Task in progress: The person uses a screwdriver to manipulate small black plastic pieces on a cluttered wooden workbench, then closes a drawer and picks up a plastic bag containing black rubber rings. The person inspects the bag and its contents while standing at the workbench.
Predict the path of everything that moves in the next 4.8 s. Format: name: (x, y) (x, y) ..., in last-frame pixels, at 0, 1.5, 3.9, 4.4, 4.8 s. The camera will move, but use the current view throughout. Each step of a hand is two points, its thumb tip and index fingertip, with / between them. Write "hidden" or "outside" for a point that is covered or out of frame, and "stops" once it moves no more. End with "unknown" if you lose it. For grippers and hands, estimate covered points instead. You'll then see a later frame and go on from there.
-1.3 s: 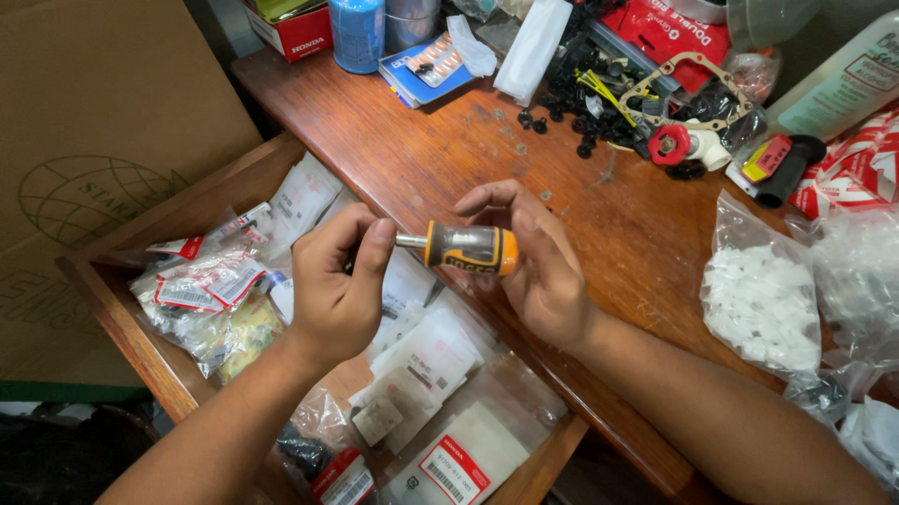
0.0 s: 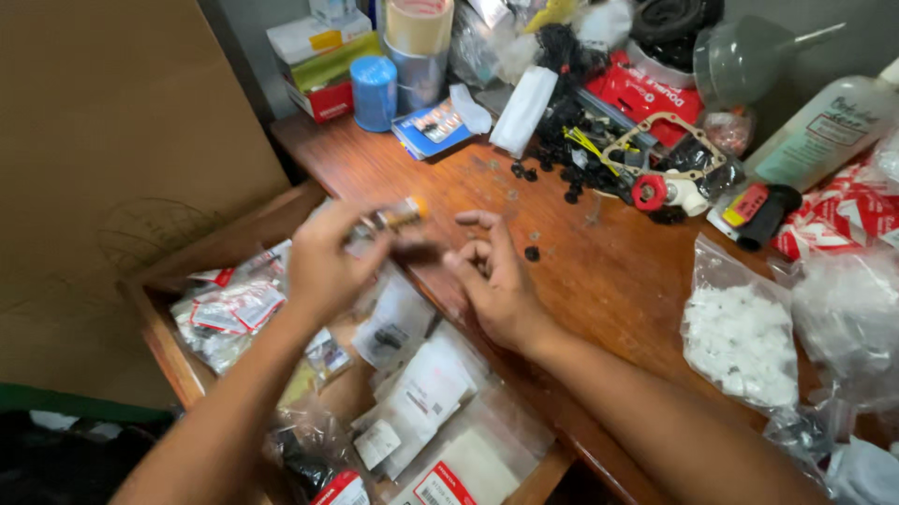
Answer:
stubby orange and black screwdriver: (391, 217) (338, 52) hidden hidden hidden
left hand: (385, 233)/(377, 207) (347, 62)/(334, 47) (349, 280)/(337, 281) (347, 277)/(333, 279) (356, 291)/(343, 289)
right hand: (448, 258)/(457, 221) (419, 284)/(424, 239) unknown

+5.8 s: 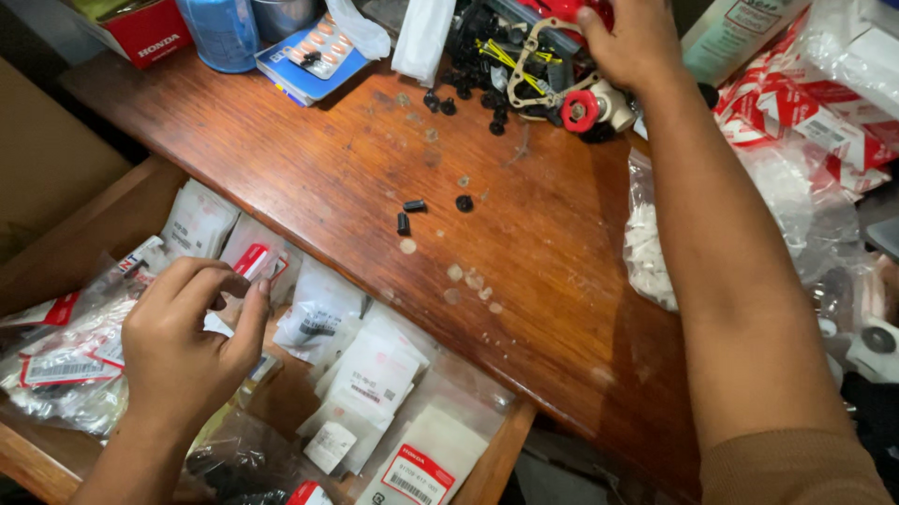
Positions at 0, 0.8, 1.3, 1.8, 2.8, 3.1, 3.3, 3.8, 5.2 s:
tan paper gasket: (551, 67) (685, 40) (648, 89) (589, 226) (338, 397) (337, 414) (282, 360) (314, 323) hidden
left hand: (259, 286)/(240, 283) (263, 291)/(243, 293) (260, 292)/(242, 294) (258, 294)/(238, 294) (305, 323)/(324, 315) (304, 324)/(321, 313) (296, 321)/(294, 295) (277, 322)/(281, 299) unknown
right hand: (585, 10)/outside (676, 30)/(677, 30) (689, 11)/(674, 20) (579, 86)/(573, 97) (449, 306)/(426, 290) (457, 293)/(435, 276) (443, 299)/(422, 276) (426, 339)/(410, 317) (390, 311)/(390, 289)

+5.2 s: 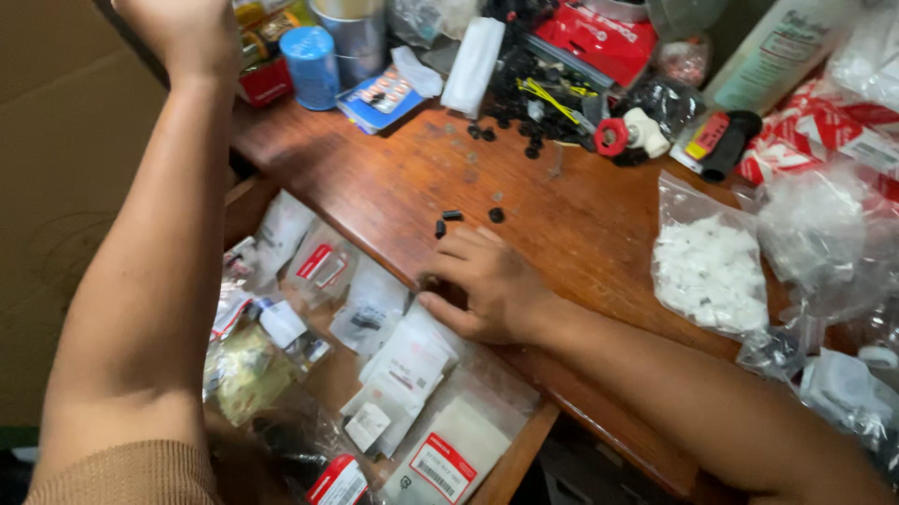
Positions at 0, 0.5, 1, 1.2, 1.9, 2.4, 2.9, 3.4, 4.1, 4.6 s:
wooden drawer: (309, 365) (309, 365) (309, 365) (309, 365) (309, 365) (315, 366) (311, 360) (324, 348) (336, 345) (341, 350)
right hand: (426, 300)/(428, 282) (433, 311)/(439, 292) (465, 297)/(465, 276) (576, 204)/(581, 190) (586, 371)/(585, 354) (650, 436)/(646, 417) (642, 419)/(639, 403) (663, 408)/(655, 398) (654, 414)/(648, 403) (662, 417)/(654, 410)

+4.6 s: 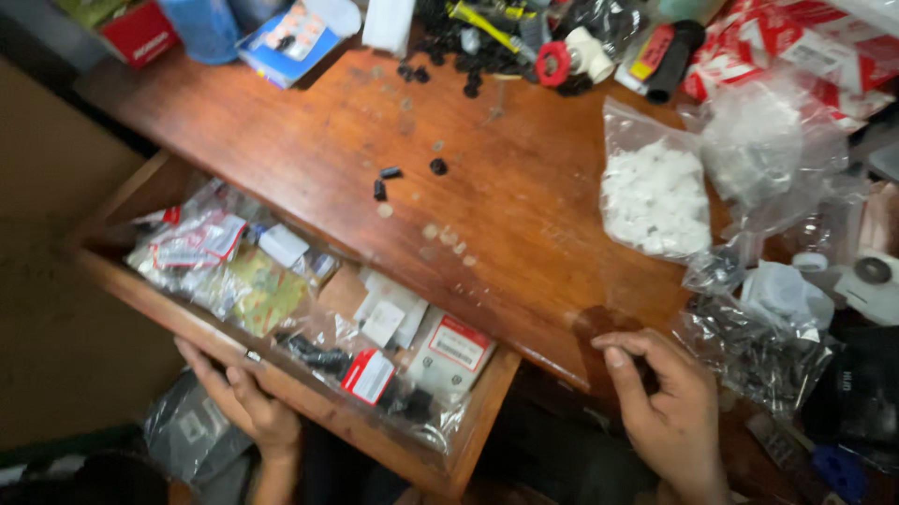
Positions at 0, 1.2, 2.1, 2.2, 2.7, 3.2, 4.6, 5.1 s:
wooden drawer: (298, 323) (317, 274) (321, 268) (320, 269) (318, 271) (337, 280) hidden hidden
white plastic valve with red handwheel: (572, 59) (572, 59) (572, 59) (572, 59) (572, 59) (572, 59) (615, 32) (353, 102)
left hand: (232, 373)/(185, 342) (290, 288)/(243, 252) (337, 298)/(257, 241) (350, 312)/(263, 244) (383, 325)/(274, 248) (398, 288)/(321, 223) (582, 82)/(584, 42) (357, 150)/(336, 114)
right hand: (614, 346)/(607, 339) (610, 333)/(620, 341) (629, 355)/(645, 356) (630, 353)/(646, 356) (633, 348)/(641, 348) (627, 341)/(639, 345) (623, 343)/(639, 345) (612, 338)/(626, 335)

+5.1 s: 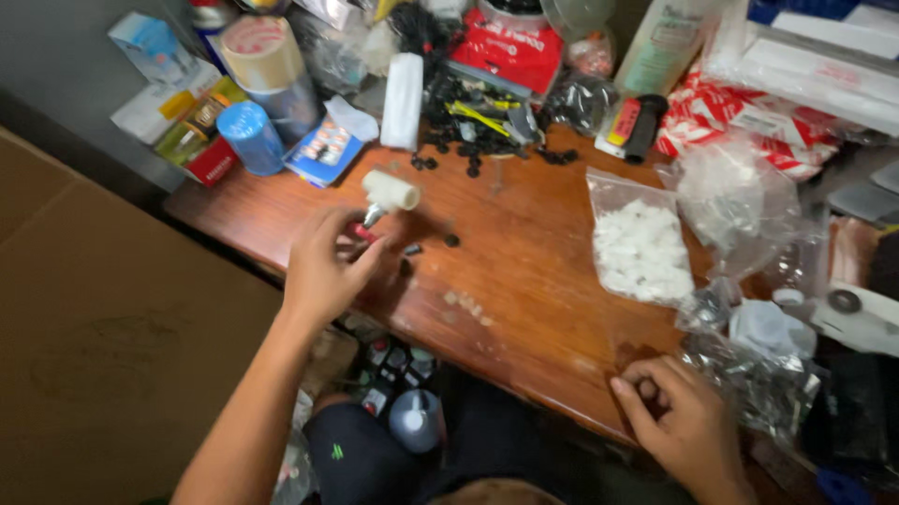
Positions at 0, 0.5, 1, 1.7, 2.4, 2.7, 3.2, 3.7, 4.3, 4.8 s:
white plastic valve with red handwheel: (381, 205) (349, 212) (340, 216) (340, 204) (339, 198) (439, 210) (538, 252) (546, 239) stops
crumpled clear bag of translucent parts: (736, 201) (736, 201) (736, 201) (736, 201) (736, 201) (736, 201) (704, 196) (612, 170) (516, 261) (603, 309)
clear plastic bottle with white cap: (796, 267) (796, 267) (796, 267) (796, 267) (796, 267) (796, 267) (796, 267) (796, 267) (760, 218) (817, 199)
left hand: (386, 240)/(368, 214) (356, 241)/(336, 224) (332, 236)/(333, 237) (341, 194)/(352, 211) (336, 186)/(346, 208) (434, 223)/(420, 219) (512, 275)/(518, 253) (564, 213)/(552, 195) (512, 259)/(521, 271) (582, 315)/(582, 290)
right hand: (616, 381)/(628, 377) (591, 353)/(608, 361) (586, 341)/(600, 320) (588, 327)/(599, 302) (601, 309)/(611, 298) (713, 217)/(761, 198) (722, 205)/(728, 206) (648, 197)/(650, 199) (719, 254)/(784, 210) (813, 192)/(884, 185)

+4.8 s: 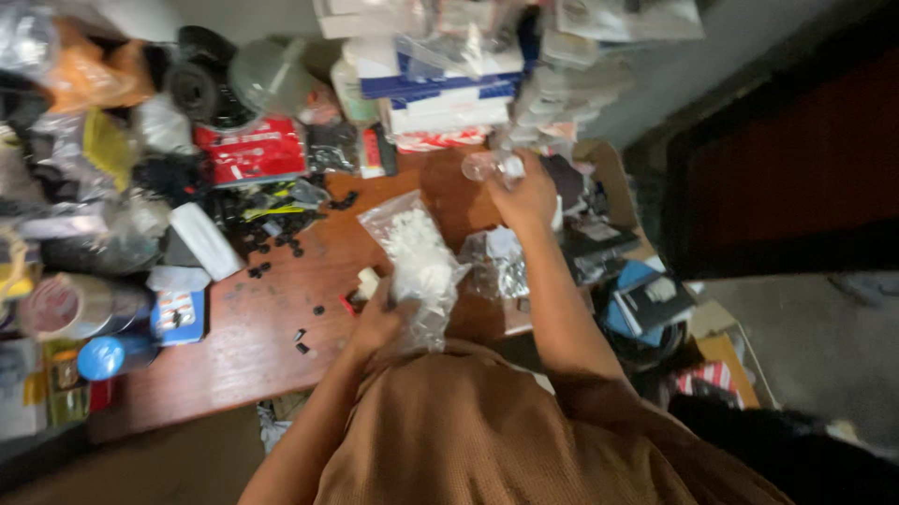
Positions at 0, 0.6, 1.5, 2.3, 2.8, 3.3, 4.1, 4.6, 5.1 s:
crumpled clear bag of translucent parts: (426, 288) (372, 282) (294, 275) (456, 208) (439, 212) stops
red-labelled bag of black rubber rings: (457, 25) (457, 25) (457, 25) (457, 25) outside outside outside (451, 10) (459, 68)
left hand: (416, 302)/(409, 278) (360, 291)/(361, 274) (274, 285)/(287, 269) (450, 225)/(430, 208) outside outside outside outside outside
right hand: (486, 172)/(515, 148) (490, 149)/(517, 121) (416, 239)/(431, 212) (492, 72)/(501, 54) outside (479, 16)/(492, 17) outside/(480, 4) (473, 59)/(477, 38) (473, 117)/(482, 88)

